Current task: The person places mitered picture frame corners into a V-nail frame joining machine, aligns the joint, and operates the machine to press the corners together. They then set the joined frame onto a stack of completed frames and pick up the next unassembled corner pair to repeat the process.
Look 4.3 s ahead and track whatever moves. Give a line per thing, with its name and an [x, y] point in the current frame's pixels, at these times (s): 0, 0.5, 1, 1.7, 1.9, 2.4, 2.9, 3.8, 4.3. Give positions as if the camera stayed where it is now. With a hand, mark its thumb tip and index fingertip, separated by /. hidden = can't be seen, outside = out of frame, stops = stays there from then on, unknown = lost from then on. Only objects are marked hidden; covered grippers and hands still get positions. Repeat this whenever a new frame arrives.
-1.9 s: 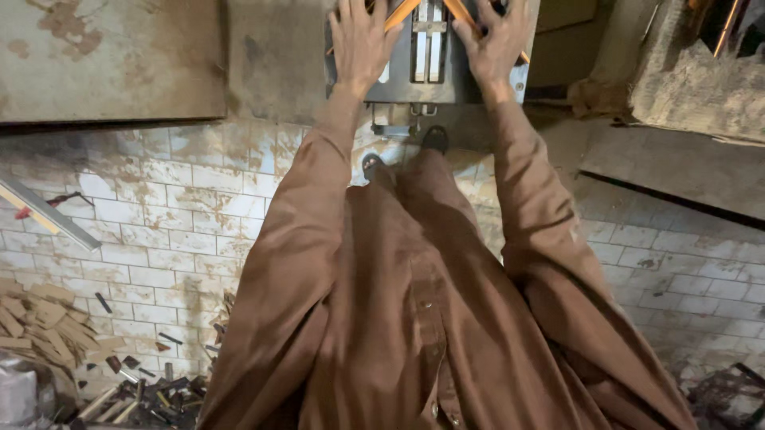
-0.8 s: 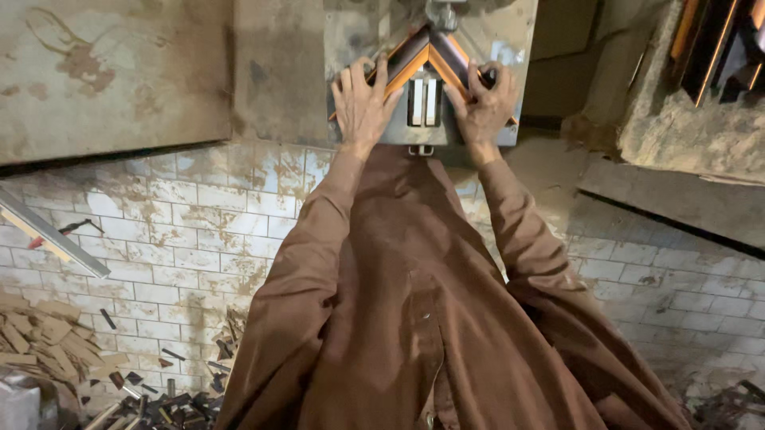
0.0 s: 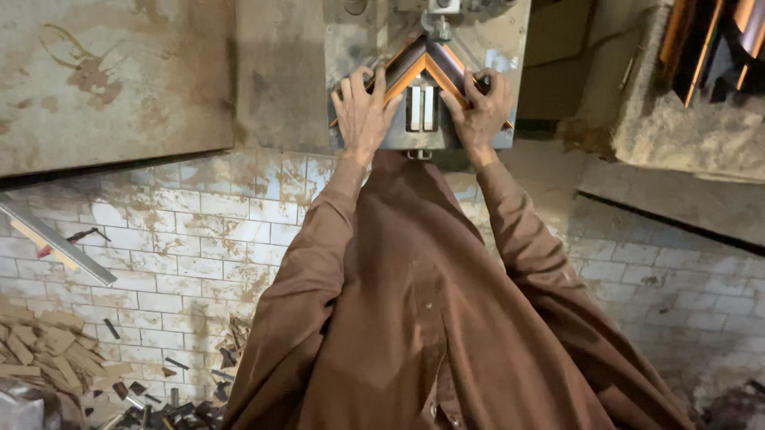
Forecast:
dark frame moulding with orange edge: [394, 74] [393, 61] [381, 73] [387, 67] [386, 67] [389, 66] [402, 108] outside outside
dark frame moulding with orange edge: [458, 74] [460, 64] [459, 62] [464, 59] [466, 59] [471, 59] [471, 102] outside outside
left hand: [398, 101]/[381, 68] [400, 76]/[381, 44] [373, 96]/[346, 80] [381, 97]/[353, 81] [380, 98]/[351, 81] [380, 98]/[353, 82] [382, 149]/[361, 127] [493, 134]/[492, 111] [616, 49]/[654, 15]
right hand: [440, 93]/[466, 72] [437, 76]/[467, 49] [441, 68]/[467, 40] [443, 67]/[470, 43] [444, 66]/[471, 42] [445, 65]/[471, 39] [456, 115]/[490, 91] outside outside

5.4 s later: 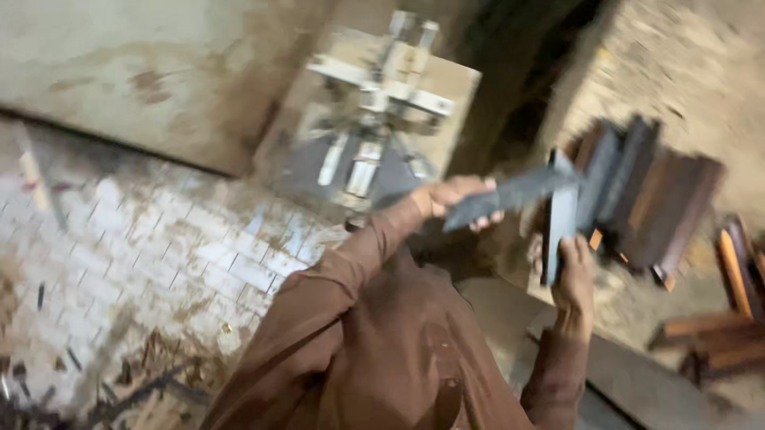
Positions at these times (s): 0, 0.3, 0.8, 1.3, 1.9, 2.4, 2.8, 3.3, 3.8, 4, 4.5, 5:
dark frame moulding with orange edge: [508, 197] [427, 163] [326, 167] [330, 143] [332, 138] [332, 148] [333, 156] [335, 154] stops
dark frame moulding with orange edge: [559, 217] [529, 186] [402, 178] [405, 166] [403, 160] [398, 169] stops
left hand: [492, 183]/[507, 203] [398, 184]/[408, 172] [296, 197]/[296, 173] [303, 168]/[310, 147] [318, 157]/[321, 133] unknown
right hand: [565, 238]/[555, 235] [507, 219]/[528, 206] [386, 212]/[394, 191] [379, 182]/[397, 170] [369, 168]/[388, 153] unknown

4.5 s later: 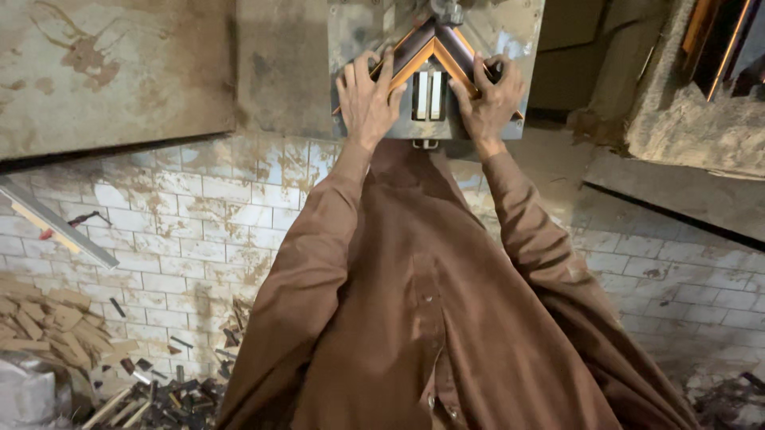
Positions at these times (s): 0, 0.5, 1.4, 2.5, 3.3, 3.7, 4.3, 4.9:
dark frame moulding with orange edge: [400, 57] [402, 59] [389, 57] [393, 50] [417, 114] outside outside outside
dark frame moulding with orange edge: [466, 60] [465, 63] [472, 46] [474, 43] [487, 104] outside outside outside
left hand: [403, 89]/[389, 50] [406, 82]/[390, 46] [378, 82]/[352, 70] [378, 81]/[351, 69] [396, 151]/[374, 137] [438, 155]/[429, 134] [482, 118]/[471, 97] [633, 43]/[686, 17]
right hand: [450, 84]/[477, 58] [450, 80]/[477, 53] [454, 54]/[483, 25] [453, 52]/[481, 26] [485, 130]/[517, 102] outside outside outside

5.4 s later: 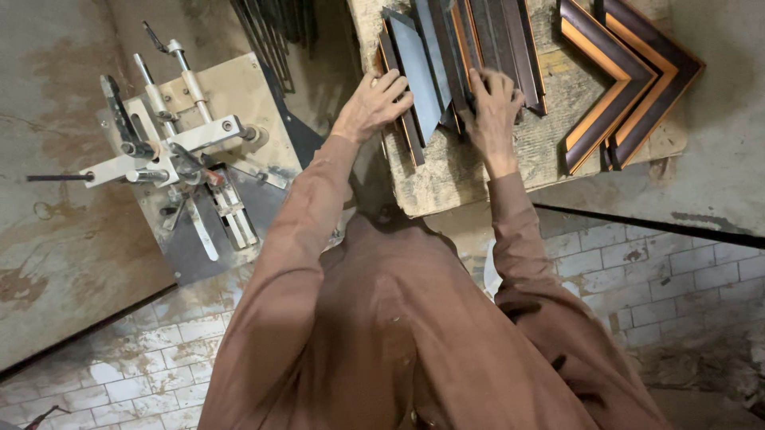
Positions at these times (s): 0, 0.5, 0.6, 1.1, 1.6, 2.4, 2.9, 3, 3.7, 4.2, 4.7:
dark frame moulding with orange edge: [402, 107] [395, 127] [392, 127] [281, 221] [219, 236] [204, 203] [201, 208] [207, 215] [217, 211] stops
dark frame moulding with orange edge: [482, 50] [509, 46] [498, 55] [388, 161] [280, 201] [268, 177] [258, 185] [263, 191] [272, 191] stops
left hand: [396, 103]/[405, 95] [366, 127]/[374, 113] [366, 147]/[366, 129] [270, 235]/[264, 228] [213, 271]/[187, 253] [206, 213]/[178, 192] [205, 212]/[174, 198] [207, 218]/[174, 203] [218, 224]/[187, 209] [223, 224]/[193, 210] [225, 227]/[197, 211]
right hand: [465, 113]/[472, 71] [527, 86]/[540, 56] [517, 105]/[526, 77] [411, 198]/[411, 174] [305, 242]/[300, 224] [266, 204]/[256, 179] [230, 204]/[232, 179] [237, 211]/[243, 186] [248, 211]/[257, 188] [251, 212]/[260, 189] [256, 212]/[264, 190]

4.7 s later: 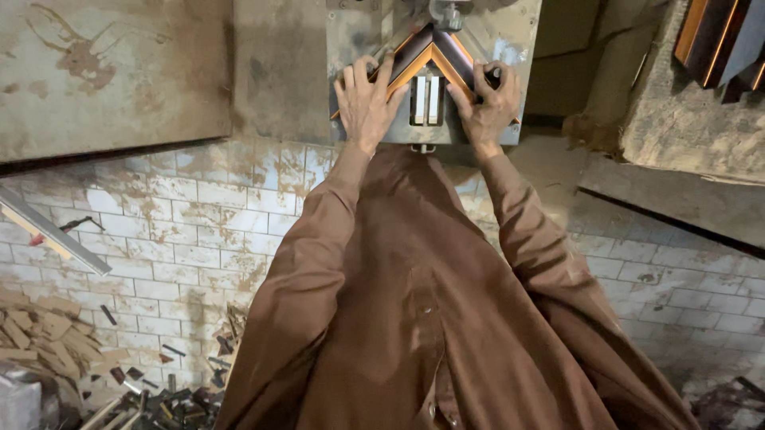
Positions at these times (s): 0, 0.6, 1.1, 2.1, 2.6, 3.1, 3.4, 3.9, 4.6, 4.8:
dark frame moulding with orange edge: [399, 66] [399, 63] [400, 64] [385, 53] [385, 53] [386, 54] [385, 56] [415, 102] outside outside
dark frame moulding with orange edge: [464, 68] [463, 65] [465, 66] [469, 48] [470, 46] [472, 47] [472, 49] [485, 96] outside outside
left hand: [405, 90]/[387, 54] [404, 90]/[388, 53] [407, 89]/[389, 53] [371, 93]/[344, 77] [371, 94]/[345, 83] [370, 95]/[344, 85] [370, 93]/[344, 83] [385, 131]/[368, 124] outside outside
right hand: [448, 87]/[476, 63] [449, 88]/[476, 63] [449, 85]/[477, 61] [448, 58]/[478, 31] [450, 60]/[477, 30] [451, 60]/[478, 30] [449, 56]/[479, 26] [479, 121]/[508, 94] outside outside

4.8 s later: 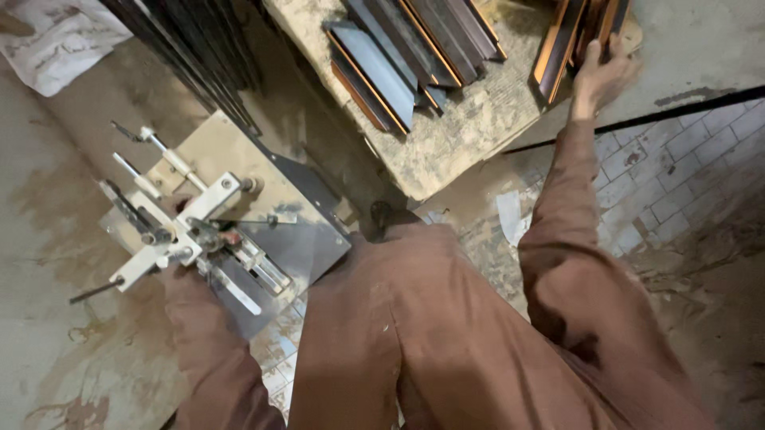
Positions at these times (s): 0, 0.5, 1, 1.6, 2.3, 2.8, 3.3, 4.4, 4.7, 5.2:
dark frame moulding with orange edge: [559, 48] outside stops
dark frame moulding with orange edge: [607, 26] [565, 39] stops
dark frame moulding with orange edge: [374, 78] [374, 78] [374, 78] [374, 78] [374, 78] [374, 78] [374, 78] [374, 78] [384, 81] [376, 55]
left hand: [191, 231]/[191, 226] [195, 230]/[195, 225] [198, 238]/[193, 231] [248, 307]/[247, 298] [254, 307]/[253, 292] [253, 295]/[250, 306] [260, 249]/[254, 254] [279, 249]/[271, 244] [332, 178]/[340, 149] [352, 86]/[367, 52]
right hand: [598, 24]/[625, 15] outside [544, 6]/outside [309, 290]/[257, 269] [301, 292]/[257, 252] [303, 291]/[267, 264] [299, 292]/[278, 271] [304, 264]/[290, 239] [391, 117]/[404, 90] [397, 104]/[407, 66]

